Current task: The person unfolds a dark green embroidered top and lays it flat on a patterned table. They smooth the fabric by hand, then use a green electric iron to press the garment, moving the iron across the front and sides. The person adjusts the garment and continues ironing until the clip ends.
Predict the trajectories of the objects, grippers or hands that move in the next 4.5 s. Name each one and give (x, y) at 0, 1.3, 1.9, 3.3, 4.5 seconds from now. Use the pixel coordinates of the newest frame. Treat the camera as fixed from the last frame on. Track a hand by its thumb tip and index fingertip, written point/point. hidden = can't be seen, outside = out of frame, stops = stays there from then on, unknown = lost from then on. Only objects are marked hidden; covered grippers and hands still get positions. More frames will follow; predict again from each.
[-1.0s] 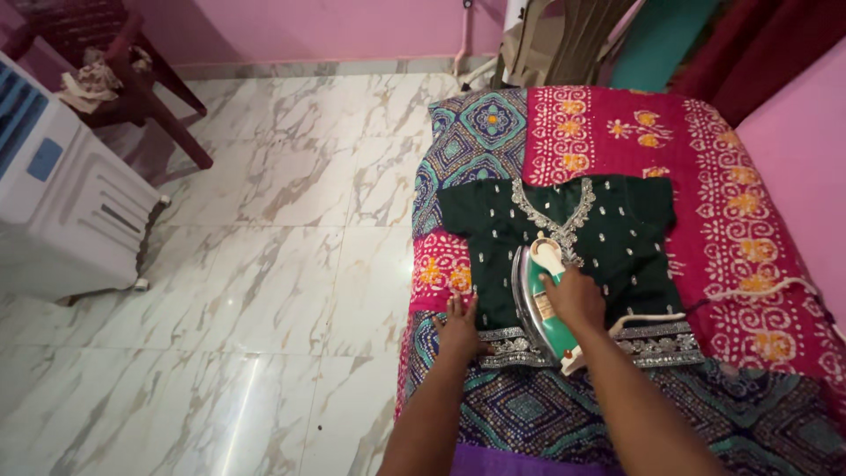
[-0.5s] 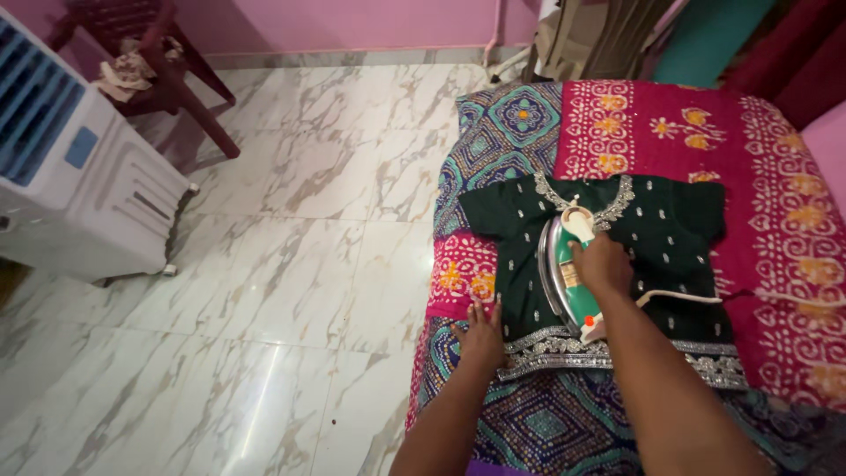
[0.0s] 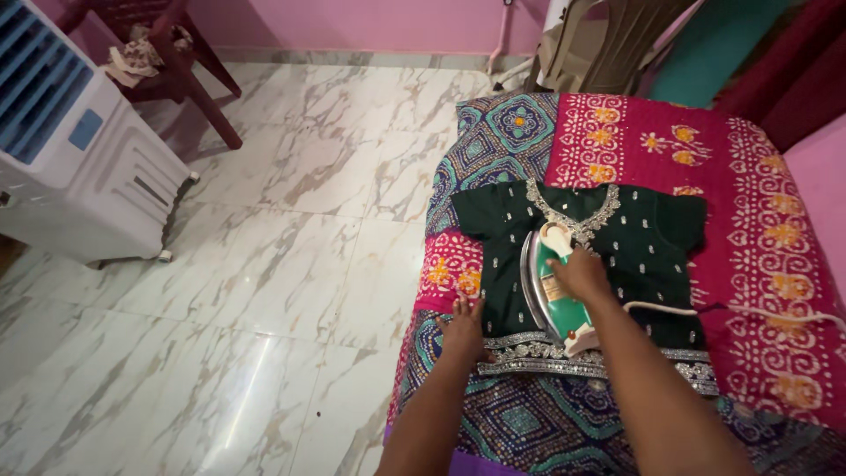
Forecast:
green and white electric iron: (555, 287) (547, 272) (547, 275) (545, 298) (541, 305)
left hand: (494, 364)/(479, 296) (486, 348)/(475, 324) (485, 279)/(476, 225) (462, 279)/(467, 214) (490, 332)/(458, 285)
right hand: (549, 263)/(570, 264) (541, 247)/(565, 249) (546, 252)/(565, 251) (546, 284)/(552, 265) (543, 292)/(554, 275)

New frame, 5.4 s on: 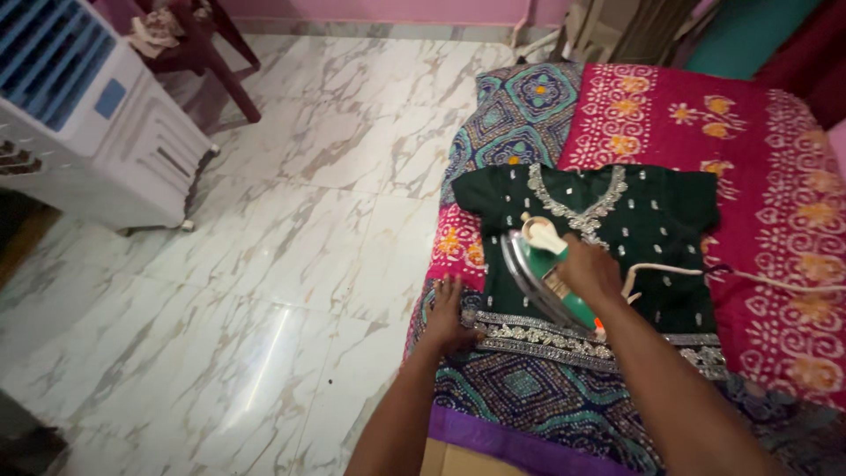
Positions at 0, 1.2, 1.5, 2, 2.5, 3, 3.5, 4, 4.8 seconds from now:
green and white electric iron: (550, 275) (592, 349) (641, 378) (806, 431) (844, 449) outside stops
dark green embroidered top: (592, 258) (592, 258) (592, 258) (592, 258) (592, 258) (578, 264) (574, 262) (582, 261) (686, 175)
left hand: (480, 340)/(457, 277) (481, 322)/(476, 285) (476, 318)/(472, 291) (487, 315)/(475, 287) (564, 355)/(568, 351) (568, 348)/(566, 347) (584, 360)/(578, 340) (718, 232)/(728, 202) outside
right hand: (562, 266)/(563, 243) (597, 336)/(592, 317) (651, 366)/(654, 339) (816, 412)/(841, 401) (819, 399)/outside (682, 372)/(708, 340) (679, 333)/(703, 297) (738, 233)/(767, 188) outside

